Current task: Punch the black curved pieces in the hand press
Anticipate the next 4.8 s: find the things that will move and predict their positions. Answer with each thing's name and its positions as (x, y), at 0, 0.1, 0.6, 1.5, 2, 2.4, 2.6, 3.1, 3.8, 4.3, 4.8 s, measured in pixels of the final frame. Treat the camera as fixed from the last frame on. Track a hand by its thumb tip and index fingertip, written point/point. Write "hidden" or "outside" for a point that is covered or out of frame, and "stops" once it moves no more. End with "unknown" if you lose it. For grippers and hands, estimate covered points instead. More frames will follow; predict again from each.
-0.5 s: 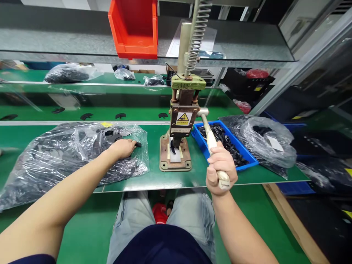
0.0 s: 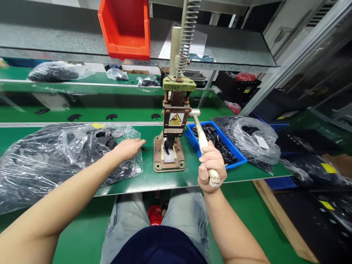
tape-wrapped press lever: (203, 141) (203, 141) (201, 142) (199, 140) (225, 110) (229, 110) stops
black curved piece: (167, 147) (167, 147) (167, 147) (167, 147) (167, 147) (167, 162) (169, 170) (165, 172) (171, 181) hidden hidden
black curved piece: (142, 147) (149, 153) (156, 143) (161, 148) (161, 149) (158, 160) (160, 166) (159, 173) (164, 184) hidden hidden
left hand: (140, 148)/(144, 145) (146, 150)/(148, 148) (161, 146)/(158, 149) (165, 147)/(163, 149) (165, 147)/(164, 149) (163, 162)/(159, 166) (166, 168)/(162, 172) (162, 166)/(157, 168) (168, 175)/(167, 176) (166, 188)/(162, 191) (165, 187)/(161, 191)
right hand: (200, 166)/(202, 168) (200, 166)/(201, 168) (200, 165)/(202, 167) (200, 164)/(202, 166) (223, 126)/(235, 104) (166, 168)/(167, 162) (163, 170)/(165, 169) (168, 175)/(167, 173) (172, 182)/(170, 179) (206, 127)/(203, 126) (208, 128)/(210, 126)

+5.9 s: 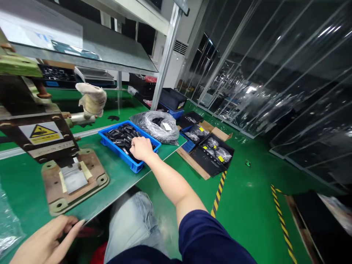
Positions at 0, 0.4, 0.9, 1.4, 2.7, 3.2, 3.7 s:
tape-wrapped press lever: (88, 109) (88, 109) (88, 109) (88, 109) (97, 141) (101, 143) (101, 142)
small black plastic strip: hidden (102, 183) (73, 216) (72, 203) hidden hidden hidden
right hand: (133, 147)/(133, 145) (108, 182)/(103, 178) (84, 213)/(75, 211) (85, 204)/(78, 195) (100, 166)/(103, 170) (98, 170)/(105, 172) (98, 171)/(104, 172)

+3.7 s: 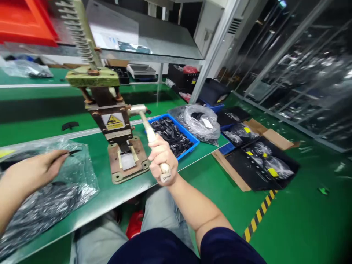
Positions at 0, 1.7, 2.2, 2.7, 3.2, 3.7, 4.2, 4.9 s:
tape-wrapped press lever: (152, 136) (147, 134) (147, 133) (147, 134) (146, 135) (146, 135) (147, 134) (150, 92)
black curved piece: (71, 153) hidden (121, 151) stops
black curved piece: hidden hidden (34, 160) (80, 153) (110, 147) (116, 148) (116, 148) (113, 154)
right hand: (149, 164)/(154, 165) (151, 160)/(153, 162) (151, 159)/(154, 161) (151, 159)/(154, 161) (150, 160)/(153, 162) (151, 160)/(153, 162) (151, 161)/(154, 162) (151, 109)/(157, 78)

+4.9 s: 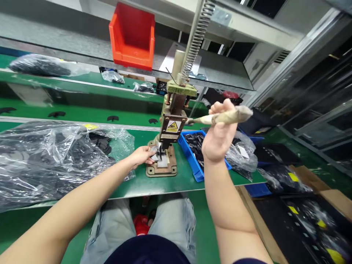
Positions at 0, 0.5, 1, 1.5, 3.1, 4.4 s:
black curved piece: (161, 153) (164, 170) (159, 172) (160, 170) hidden hidden
black curved piece: (154, 153) (155, 167) (152, 171) (157, 169) hidden hidden
left hand: (161, 151)/(152, 154) (160, 167)/(151, 170) (160, 168)/(153, 170) (162, 173)/(149, 180) (159, 196)/(155, 198) (161, 188)/(162, 182)
right hand: (217, 130)/(225, 109) (157, 171)/(159, 169) (162, 175)/(162, 173) (161, 181)/(159, 179) (200, 141)/(204, 139) (182, 183)/(180, 179)

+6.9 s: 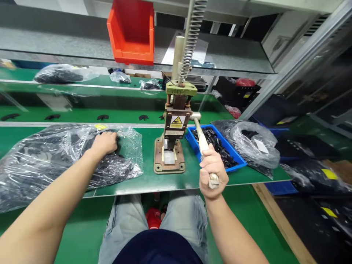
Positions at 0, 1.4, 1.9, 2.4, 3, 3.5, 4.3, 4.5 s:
black curved piece: hidden (150, 149) (165, 150) stops
black curved piece: hidden hidden hidden hidden hidden (119, 143) (150, 147) (148, 148)
left hand: (118, 144)/(118, 137) (152, 150)/(146, 147) (169, 148)/(161, 149) (169, 149)/(166, 149) (147, 143)/(147, 142) (121, 145)/(121, 144) (151, 151)/(146, 150) (153, 152)/(147, 151)

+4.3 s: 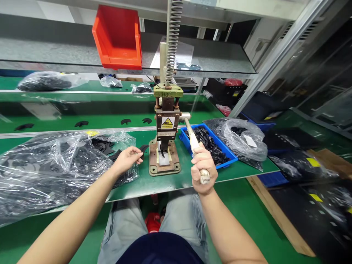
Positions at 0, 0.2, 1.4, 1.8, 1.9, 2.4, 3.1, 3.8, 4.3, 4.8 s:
tape-wrapped press lever: (194, 143) (194, 142) (192, 141) (193, 142) (194, 142) (193, 142) (208, 103) (209, 110) stops
black curved piece: (162, 151) (162, 151) (162, 151) (162, 151) (162, 151) (162, 151) (162, 151) (164, 172) (158, 175) (160, 179)
black curved piece: (144, 149) (141, 151) (156, 148) (155, 146) (155, 147) (155, 148) (154, 151) (152, 174) (152, 176) (156, 177)
left hand: (145, 153)/(140, 153) (147, 153)/(141, 153) (161, 150)/(154, 151) (160, 149)/(153, 149) (160, 149)/(153, 149) (161, 150)/(154, 150) (162, 148)/(154, 151) (160, 171)/(150, 175) (157, 171)/(149, 173) (159, 174)/(156, 174)
right hand: (192, 167)/(194, 169) (192, 167)/(194, 168) (194, 166)/(195, 168) (193, 167)/(195, 169) (193, 167)/(195, 169) (193, 168)/(195, 169) (219, 118)/(223, 96) (156, 175)/(158, 175) (160, 178)/(159, 176) (162, 184)/(160, 181)

